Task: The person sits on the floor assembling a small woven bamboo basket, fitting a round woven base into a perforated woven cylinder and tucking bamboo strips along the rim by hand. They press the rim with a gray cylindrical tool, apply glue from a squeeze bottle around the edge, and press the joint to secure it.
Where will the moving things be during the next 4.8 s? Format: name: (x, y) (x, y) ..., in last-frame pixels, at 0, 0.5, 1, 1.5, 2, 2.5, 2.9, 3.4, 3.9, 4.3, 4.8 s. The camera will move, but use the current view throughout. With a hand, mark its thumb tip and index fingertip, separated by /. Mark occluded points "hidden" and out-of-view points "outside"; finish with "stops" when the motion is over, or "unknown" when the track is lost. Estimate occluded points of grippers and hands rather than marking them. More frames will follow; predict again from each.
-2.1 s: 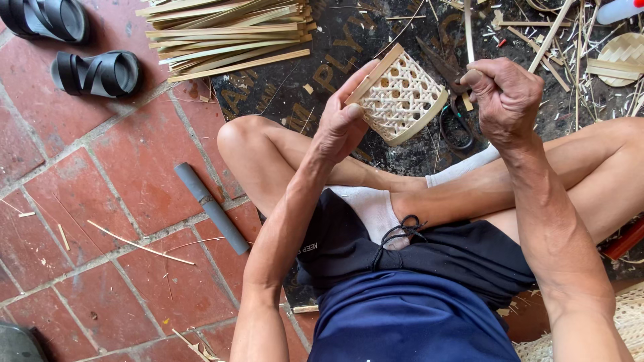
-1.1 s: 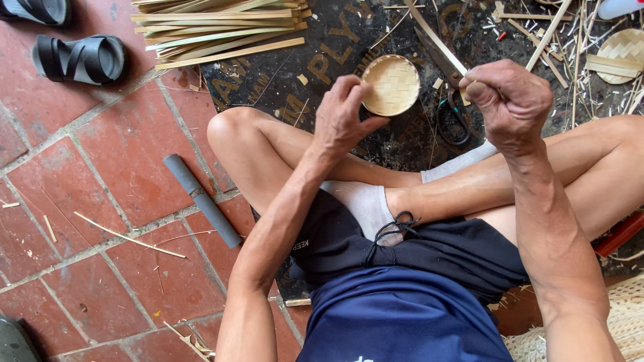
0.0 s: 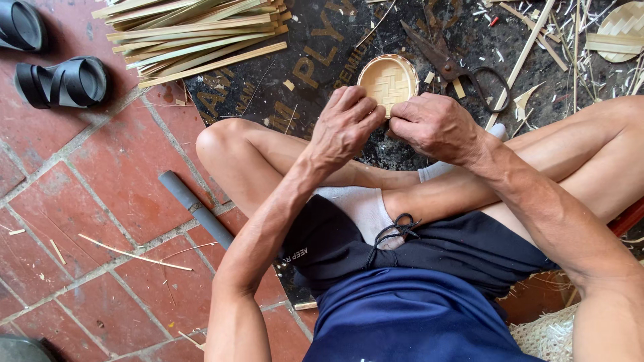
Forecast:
thin bamboo strip: (387, 57) (392, 55) (386, 49) (374, 50) (374, 52) (375, 56) (375, 65) (373, 62) (371, 59) (376, 59) (446, 45)
left hand: (375, 126)/(381, 111) (379, 120)/(383, 113) (371, 129)/(381, 117) (370, 139)/(378, 125) (370, 140)/(382, 122) (370, 136)/(382, 117) (371, 131)/(380, 117) (357, 130)/(362, 120) (366, 136)/(375, 121) (367, 130)/(379, 120) (377, 130)/(382, 118)
right hand: (393, 135)/(399, 126) (396, 128)/(401, 119) (390, 111)/(397, 110) (407, 118)/(403, 118) (400, 126)/(403, 123) (389, 120)/(401, 115) (392, 119)/(394, 108) (444, 81)/(443, 81) (392, 122)/(396, 122) (390, 125)/(399, 114) (468, 99)/(464, 106)

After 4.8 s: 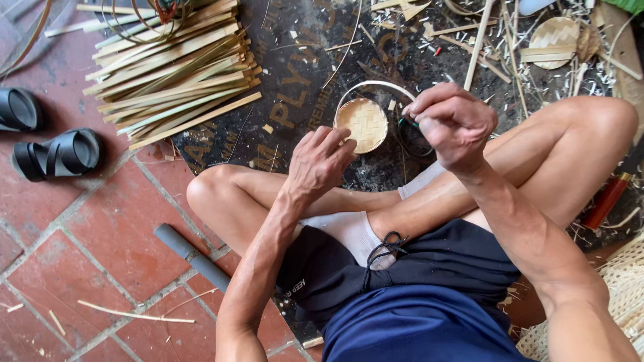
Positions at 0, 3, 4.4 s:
thin bamboo strip: (370, 83) (118, 303) (118, 303)
thin bamboo strip: hidden (467, 132) (424, 242)
gray plastic pipe: (191, 256) (333, 138) (452, 206)
left hand: (351, 155)/(354, 144) (333, 172)/(329, 138) (397, 221)/(433, 238)
right hand: (421, 118)/(419, 124) (449, 138)/(447, 142) (466, 151)/(455, 145)

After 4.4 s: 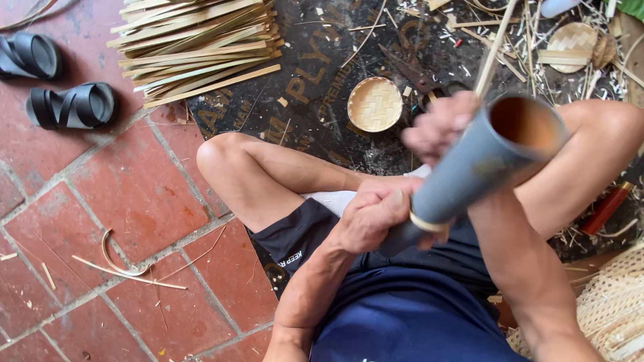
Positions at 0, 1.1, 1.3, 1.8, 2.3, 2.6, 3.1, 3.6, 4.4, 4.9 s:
thin bamboo strip: (428, 223) (433, 218) (406, 142) (415, 180) (422, 188) (402, 187) (378, 152) (398, 182) (283, 170) (291, 163)
gray plastic pipe: (463, 181) (472, 236) (413, 136) (426, 168) (428, 184) (378, 157) (180, 209) (204, 216) stops
left hand: (405, 195)/(438, 219) (414, 223)/(437, 205) (405, 167)/(405, 127) (395, 177)/(415, 183) (405, 177)/(425, 202) (356, 178)/(368, 168) (186, 211)/(188, 217) (285, 162)/(299, 151) (272, 208)/(272, 202) (309, 189)/(304, 195)
right hand: (479, 138)/(468, 132) (453, 196)/(443, 193) (420, 170)/(416, 151) (439, 182)/(458, 132) (434, 183)/(460, 133) (417, 162)/(415, 147) (396, 173)/(389, 171) (409, 166)/(396, 175) (455, 123)/(454, 122) (430, 32)/(435, 31)

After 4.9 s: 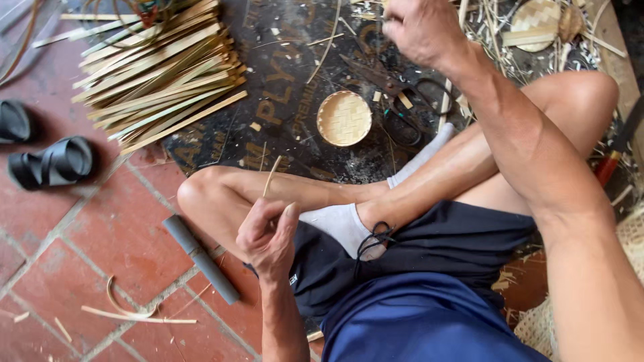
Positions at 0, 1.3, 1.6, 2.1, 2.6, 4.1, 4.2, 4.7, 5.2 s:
thin bamboo strip: (270, 183) (298, 185) (287, 195) (287, 199) (288, 199) (240, 201) (259, 175) (277, 184) (282, 189)
dark metal pliers: hidden (595, 162) (390, 194) (384, 208) (378, 215) (412, 142) (405, 147) (358, 187) (361, 201)
left hand: (292, 206)/(288, 213) (331, 197)/(332, 187) (334, 201)/(334, 193) (339, 215)/(337, 210) (335, 220)/(333, 221) (208, 218)/(209, 210) (272, 200)/(272, 193) (322, 193)/(323, 189) (321, 204)/(323, 202)
right hand: (389, 26)/(393, 24) (561, 171)/(570, 169) (414, 217)/(396, 188) (410, 231)/(391, 225) (411, 240)/(405, 241) (428, 172)/(414, 156) (416, 173)/(404, 152) (384, 203)/(379, 198) (392, 225)/(382, 222)

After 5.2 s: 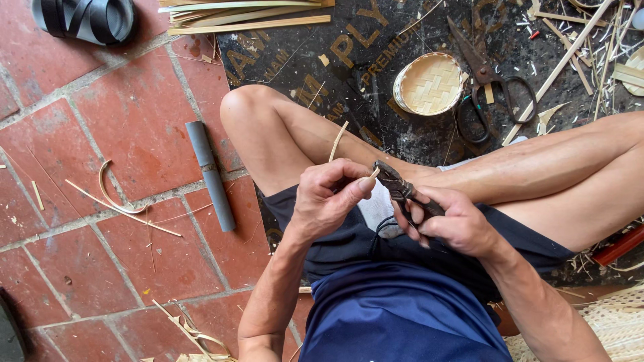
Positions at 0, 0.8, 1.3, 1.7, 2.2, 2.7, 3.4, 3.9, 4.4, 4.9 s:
thin bamboo strip: (335, 149) (328, 150) (425, 179) (458, 167) (437, 78) (426, 80) (426, 79) (427, 78) (421, 82) (422, 81)
dark metal pliers: (402, 191) outside hidden hidden hidden hidden hidden hidden hidden hidden
left hand: (370, 180)/(370, 178) (311, 167)/(317, 160) (313, 205)/(326, 199) (337, 205)/(350, 196) (404, 160)/(417, 147) (403, 141)/(411, 132) (395, 147)/(410, 133) (398, 147)/(411, 133) (394, 151)/(411, 135) (392, 154)/(410, 133)
right hand: (425, 225)/(416, 219) outside outside/(622, 196) (589, 149)/(560, 143) (442, 159)/(451, 151) (436, 150)/(442, 143) (424, 137)/(432, 131) (429, 131)/(432, 133) (430, 140)/(437, 138) (432, 133)/(438, 136)

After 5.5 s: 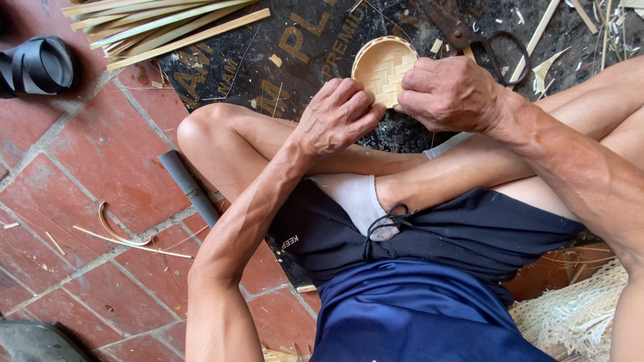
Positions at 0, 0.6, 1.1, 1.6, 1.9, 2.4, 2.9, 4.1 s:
thin bamboo strip: (384, 39) (383, 43) (380, 46) (380, 44) (378, 43) (374, 45) (382, 66) (385, 40)
left hand: (372, 122)/(382, 107) (383, 117)/(382, 108) (386, 117)/(388, 109) (384, 114)/(385, 106) (384, 112)/(381, 106) (380, 113)/(376, 106) (374, 102)/(369, 89) (384, 99)/(380, 78)
right hand: (404, 107)/(415, 103) (400, 110)/(418, 105) (395, 115)/(400, 106) (401, 110)/(398, 105) (395, 112)/(395, 103) (397, 106)/(391, 97) (402, 99)/(393, 100) (393, 98)/(406, 91)

